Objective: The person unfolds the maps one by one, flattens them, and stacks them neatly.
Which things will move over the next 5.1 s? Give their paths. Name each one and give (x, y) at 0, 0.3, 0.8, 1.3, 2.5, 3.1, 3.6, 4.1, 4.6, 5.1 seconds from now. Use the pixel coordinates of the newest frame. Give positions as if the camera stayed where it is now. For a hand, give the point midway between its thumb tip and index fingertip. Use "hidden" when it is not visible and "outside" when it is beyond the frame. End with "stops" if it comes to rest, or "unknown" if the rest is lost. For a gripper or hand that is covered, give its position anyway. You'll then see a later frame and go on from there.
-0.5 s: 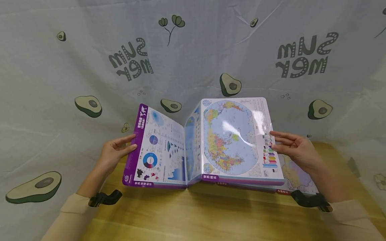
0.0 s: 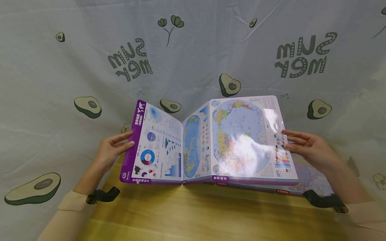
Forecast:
purple-edged folding world map: (200, 144) (202, 143) (207, 142) (204, 143) (215, 145) (223, 148) (226, 150) (230, 152) (233, 154) (236, 156)
left hand: (138, 137) (135, 134) (131, 131) (126, 133) (131, 136) (140, 138) (146, 139) (152, 141) (157, 142) (159, 143)
right hand: (294, 140) (300, 139) (310, 139) (310, 136) (329, 144) (337, 148) (339, 149) (341, 152) (343, 154) unknown

